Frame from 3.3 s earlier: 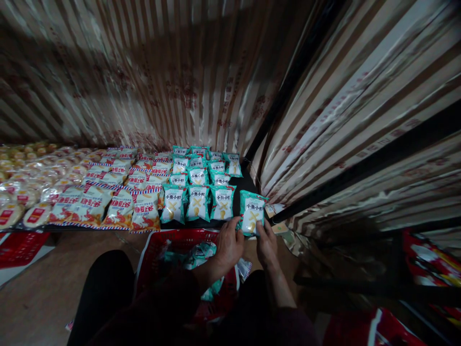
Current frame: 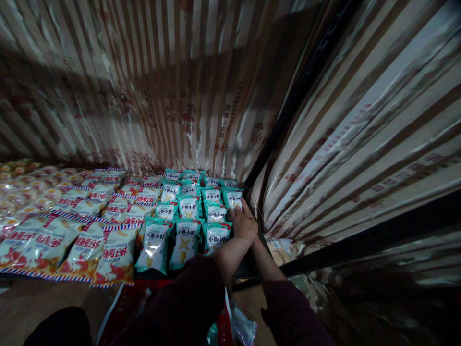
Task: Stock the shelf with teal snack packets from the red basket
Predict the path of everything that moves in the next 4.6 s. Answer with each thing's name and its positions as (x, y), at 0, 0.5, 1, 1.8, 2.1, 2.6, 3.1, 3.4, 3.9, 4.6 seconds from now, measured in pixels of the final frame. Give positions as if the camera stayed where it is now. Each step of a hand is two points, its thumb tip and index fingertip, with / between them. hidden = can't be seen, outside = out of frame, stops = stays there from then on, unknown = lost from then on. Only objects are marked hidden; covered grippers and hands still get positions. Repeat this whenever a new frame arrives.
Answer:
teal snack packet: hidden (235, 202) (230, 201) (230, 207) (229, 207) stops

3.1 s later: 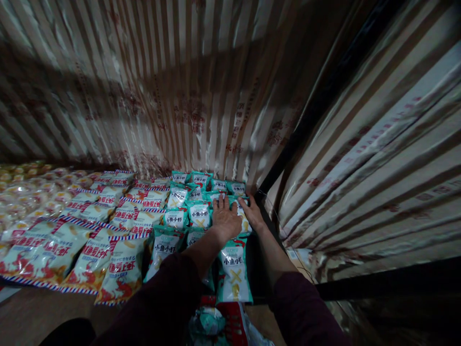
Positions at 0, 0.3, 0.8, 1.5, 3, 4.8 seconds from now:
teal snack packet: (237, 188) (237, 188) (237, 188) (237, 188) (240, 190) (253, 192)
left hand: (241, 216)/(235, 202) (242, 214)/(236, 202) (253, 282)/(248, 249) (242, 283)/(243, 253) (247, 210)/(244, 195) (254, 200)/(249, 198)
right hand: (239, 198)/(246, 191) (242, 197)/(249, 193) (254, 213)/(257, 206) (240, 223)/(247, 213) (255, 198)/(251, 197) (260, 204)/(262, 195)

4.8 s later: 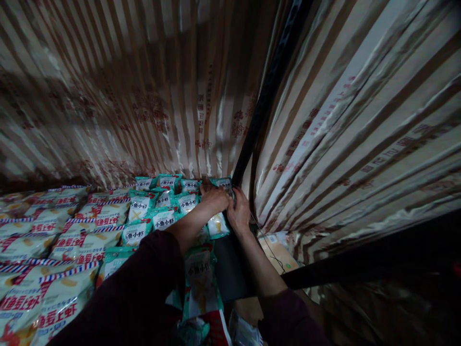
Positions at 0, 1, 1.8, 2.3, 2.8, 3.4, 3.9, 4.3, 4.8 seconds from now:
teal snack packet: (217, 222) (223, 213) (231, 205) (235, 208) (235, 212) stops
left hand: (223, 195)/(220, 193) (211, 198)/(214, 189) unknown
right hand: (231, 198)/(232, 189) (225, 218)/(233, 204) (236, 220)/(239, 203) (230, 222)/(228, 207) (206, 226)/(207, 211) (207, 212)/(207, 202) (189, 196)/(186, 196) (195, 193)/(193, 196) (209, 195)/(207, 192)

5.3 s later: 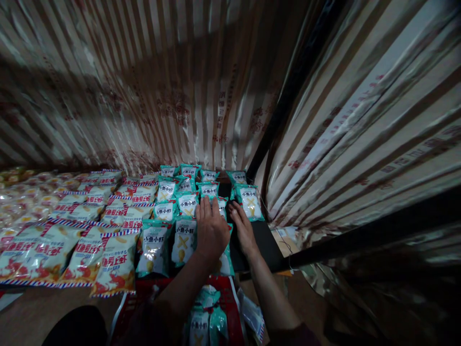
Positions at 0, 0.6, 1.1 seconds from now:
left hand: (219, 218)/(215, 199) (220, 263)/(219, 239) (193, 331)/(207, 315)
right hand: (235, 213)/(233, 203) (223, 225)/(227, 213) (246, 254)/(250, 236)

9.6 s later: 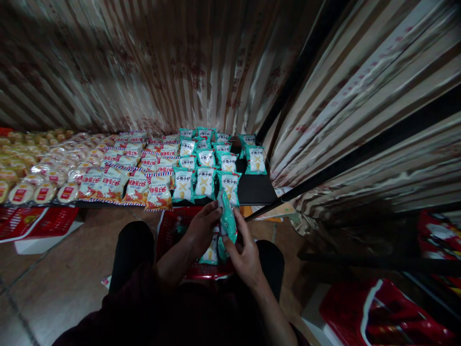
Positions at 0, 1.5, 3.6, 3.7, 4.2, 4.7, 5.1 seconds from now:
teal snack packet: (227, 221) (258, 149) (241, 144) stops
left hand: (225, 210)/(224, 203) (257, 156)/(254, 146) (239, 135)/(237, 135) (234, 132)/(233, 132) (223, 135)/(224, 136) (220, 134)/(221, 131) (220, 131)/(220, 129)
right hand: (225, 235)/(234, 209) (268, 156)/(266, 153) (240, 144)/(241, 138) (239, 144)/(241, 137) (233, 141)/(233, 133) (234, 137)/(236, 133) (236, 137)/(237, 134)

